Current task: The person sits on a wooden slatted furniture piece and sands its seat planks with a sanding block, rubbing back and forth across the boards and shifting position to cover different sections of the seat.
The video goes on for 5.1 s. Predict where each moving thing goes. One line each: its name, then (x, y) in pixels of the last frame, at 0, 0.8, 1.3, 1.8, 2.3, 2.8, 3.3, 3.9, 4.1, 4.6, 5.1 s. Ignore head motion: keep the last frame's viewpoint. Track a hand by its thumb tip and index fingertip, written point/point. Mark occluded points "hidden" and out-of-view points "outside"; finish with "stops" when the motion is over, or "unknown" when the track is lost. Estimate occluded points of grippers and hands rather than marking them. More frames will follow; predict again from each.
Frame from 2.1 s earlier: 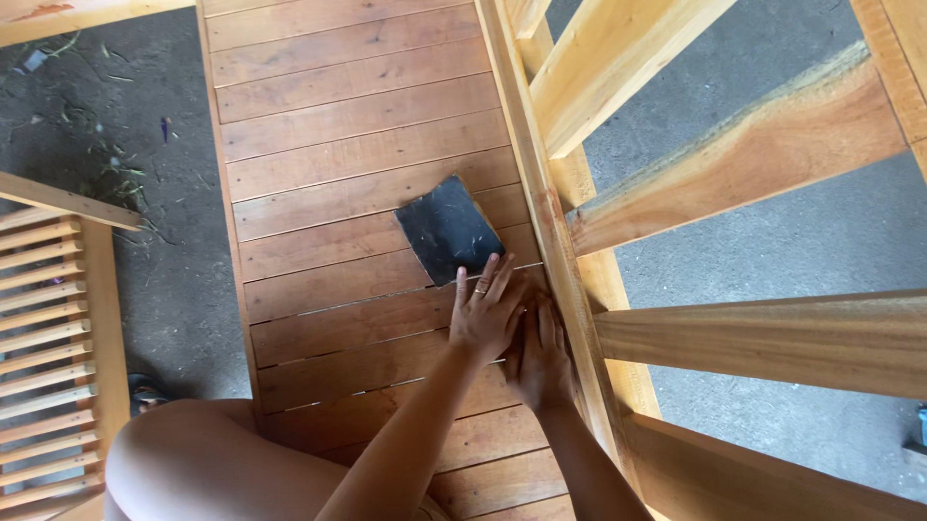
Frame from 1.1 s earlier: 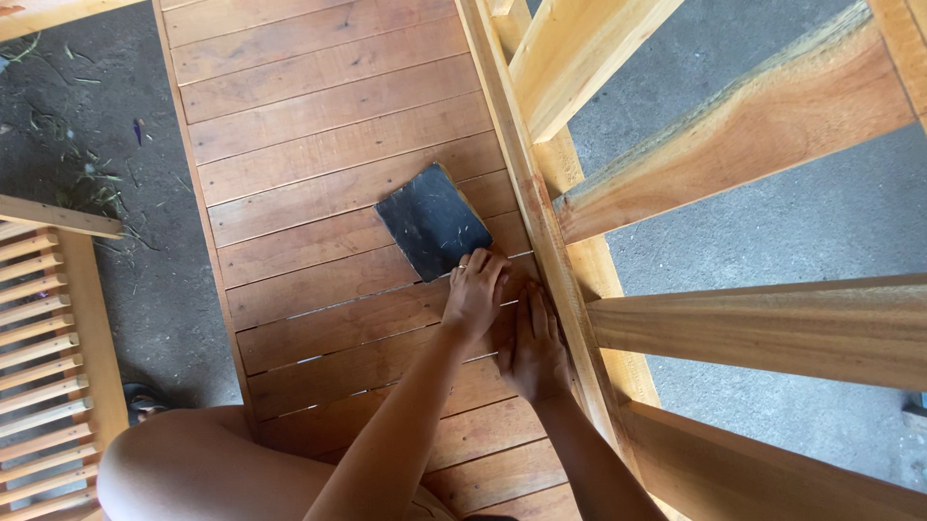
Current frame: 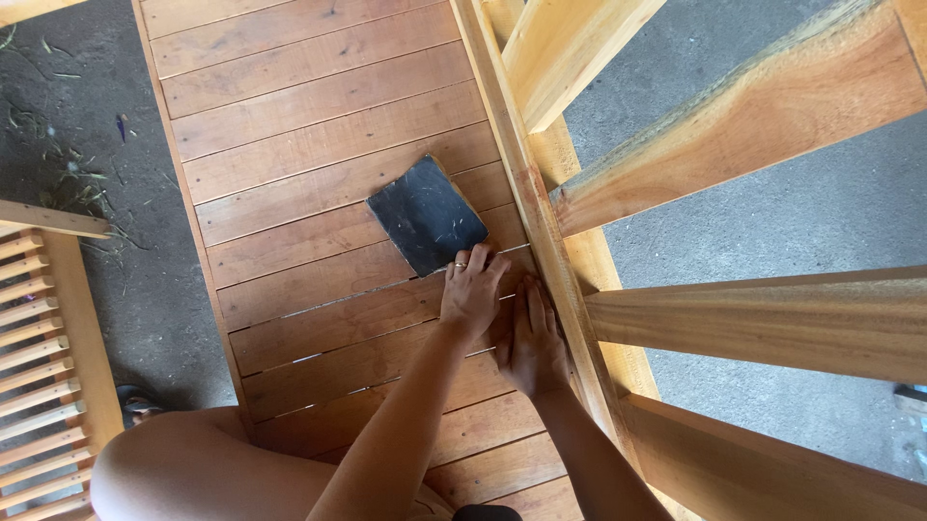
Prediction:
dark folded sandpaper pad: (427, 216) (435, 203) (451, 222) (420, 274) (363, 260) (231, 297) (284, 295) (271, 274) (307, 311) (272, 255) (260, 264)
left hand: (490, 278)/(505, 261) (472, 242)/(469, 200) (476, 276)/(486, 232) (455, 315)/(459, 276) (402, 303)/(399, 253) (286, 309)/(262, 269) (338, 323)/(321, 283) (218, 264)/(236, 251) (248, 289)/(251, 283) (259, 327)/(287, 326) (252, 341)/(261, 339)
right hand: (505, 328)/(525, 286) (510, 330)/(525, 284) (510, 329)/(519, 283) (501, 294)/(503, 247) (450, 245)/(450, 200) (463, 237)/(460, 193) (469, 218)/(461, 177) (287, 327)/(225, 266) (309, 336)/(268, 290) (250, 298)/(231, 252) (242, 305)/(223, 262)

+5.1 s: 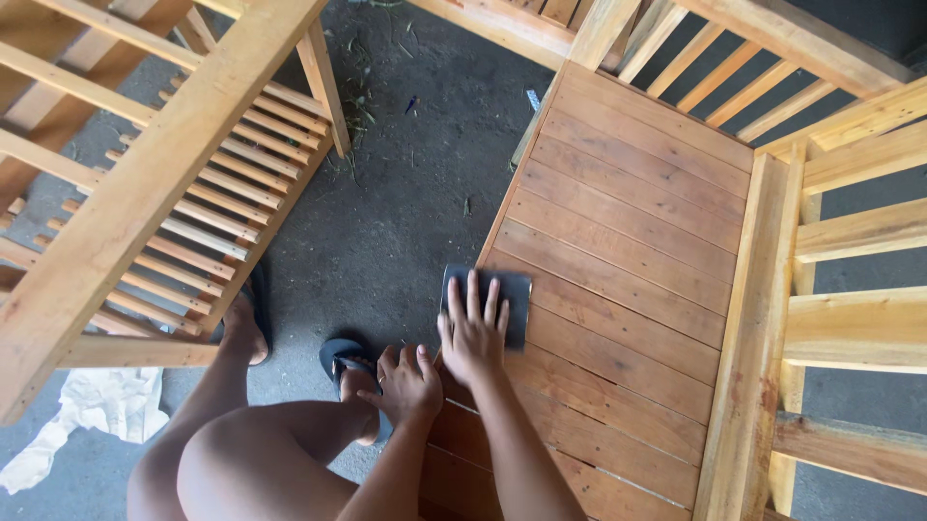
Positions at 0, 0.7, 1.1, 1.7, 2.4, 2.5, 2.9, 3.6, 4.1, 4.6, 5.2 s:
dark folded sandpaper pad: (485, 307) (496, 395) (500, 341) (500, 385) (509, 398) (511, 330) (517, 383) (542, 272) (528, 268) (558, 254) (534, 265)
left hand: (419, 347)/(409, 344) (422, 369)/(405, 345) (421, 366)/(394, 336) (421, 366)/(396, 335) (423, 367)/(397, 335) (425, 368)/(397, 336) (422, 364)/(397, 335) (423, 358)/(395, 333) (425, 360)/(399, 336) (430, 350)/(404, 317) (462, 313)/(439, 295)
right hand: (442, 320)/(455, 283) (450, 406)/(461, 363) (453, 350)/(467, 311) (451, 394)/(463, 347) (461, 411)/(472, 366) (464, 337)/(477, 299) (471, 394)/(481, 349) (490, 290)/(523, 247) (586, 241)/(565, 245) (578, 258)/(582, 259) (498, 287)/(506, 263)

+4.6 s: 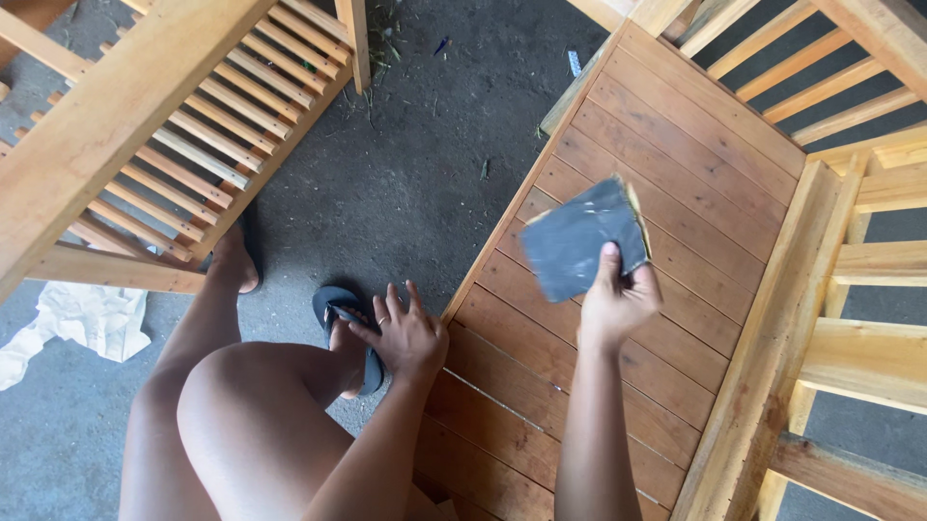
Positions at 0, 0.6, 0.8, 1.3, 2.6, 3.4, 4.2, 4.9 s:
dark folded sandpaper pad: (584, 240) (553, 247) (543, 287) (548, 254) (570, 276) (494, 324) (491, 335) (548, 341)
left hand: (431, 318)/(408, 279) (470, 285)/(448, 262) (471, 289)/(447, 266) (470, 284)/(446, 265) (452, 285)/(428, 267) (417, 271)/(413, 253) (423, 280)/(418, 268) (471, 299)/(462, 263)
right hand: (605, 247)/(609, 250) (512, 264)/(524, 240) (504, 281)/(513, 256) (507, 276)/(515, 254) (525, 258)/(553, 231) (446, 329)/(456, 287) (443, 343)/(460, 300) (507, 324)/(547, 294)

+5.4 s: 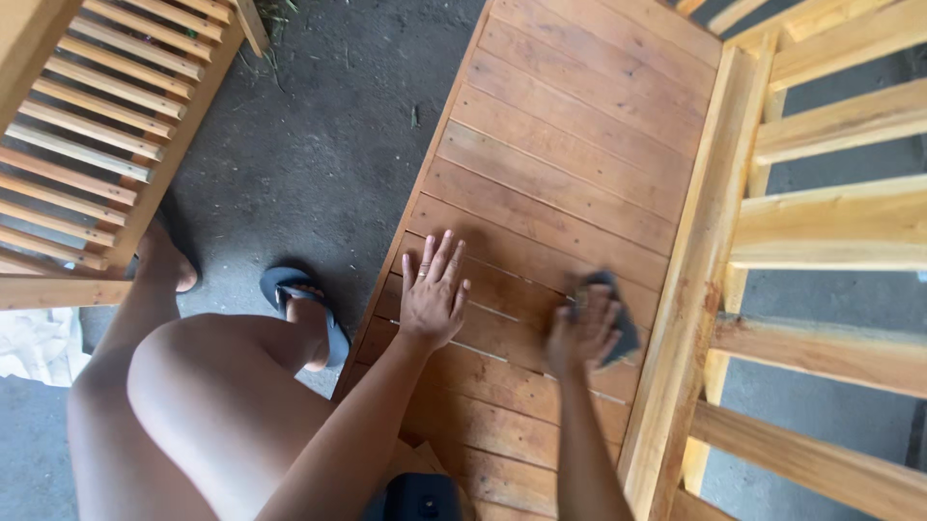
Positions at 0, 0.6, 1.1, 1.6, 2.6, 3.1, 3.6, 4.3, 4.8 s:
dark folded sandpaper pad: (603, 318) (518, 345) (511, 342) (509, 337) (538, 235) (543, 256) (556, 324) (559, 251) (536, 290)
left hand: (463, 280)/(456, 238) (465, 278)/(460, 243) (469, 282)/(466, 247) (470, 286)/(463, 250) (449, 286)/(449, 253) stops
right hand: (560, 305)/(599, 282) (469, 349)/(497, 304) (460, 354)/(492, 306) (462, 344)/(490, 298) (491, 232)/(516, 201) (498, 252)/(521, 220) (508, 323)/(537, 289) (512, 248)/(543, 218) (488, 290)/(513, 255)

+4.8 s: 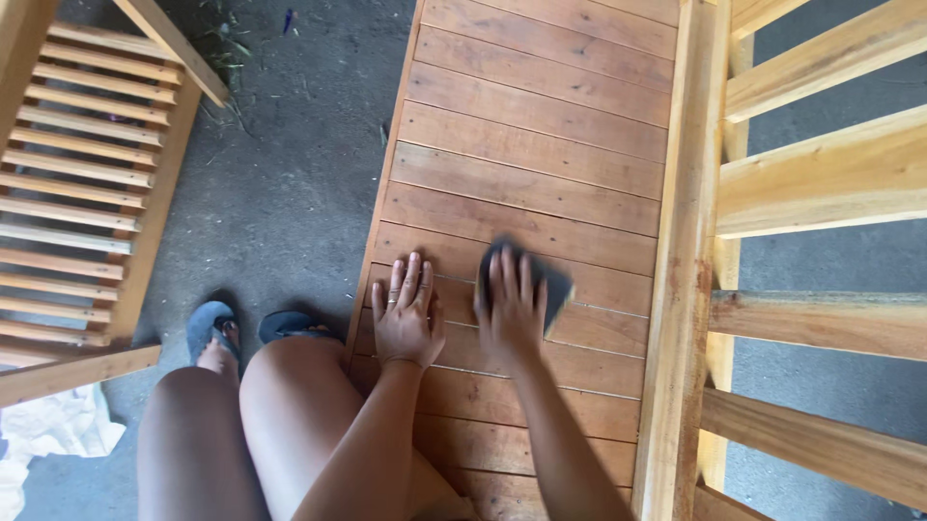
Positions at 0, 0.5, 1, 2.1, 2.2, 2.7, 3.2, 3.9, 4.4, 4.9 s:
dark folded sandpaper pad: (524, 287) (515, 369) (517, 290) (480, 308) (492, 251) (489, 281) (492, 284) (502, 242) (487, 242) (455, 231)
left hand: (434, 303)/(425, 263) (437, 292)/(425, 246) (519, 280)/(514, 265) (503, 344)/(506, 299) (518, 293)/(515, 249) (514, 311)/(516, 267) (516, 319)/(516, 275) (532, 279)/(522, 238) (514, 273)/(510, 234) (486, 263)/(478, 221)
right hand: (475, 295)/(494, 255) (470, 385)/(483, 337) (567, 264)/(543, 255) (545, 314)/(574, 289) (545, 316)/(574, 290) (550, 316)/(570, 292) (561, 318)/(572, 295) (550, 322)/(575, 292) (550, 315)/(573, 285) (547, 313)/(573, 284)

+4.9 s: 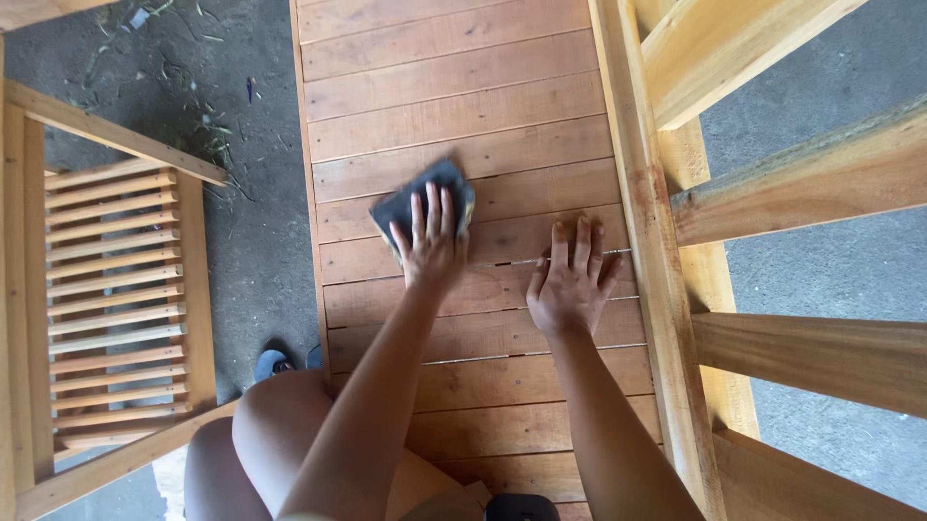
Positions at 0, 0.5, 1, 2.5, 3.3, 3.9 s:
dark folded sandpaper pad: (423, 211) (483, 227) (472, 207) (423, 203) (451, 306) (446, 265)
left hand: (466, 232)/(445, 193) (523, 259)/(504, 216) (514, 232)/(493, 190) (466, 224)/(441, 186) (488, 332)/(474, 288) (481, 296)/(477, 254)

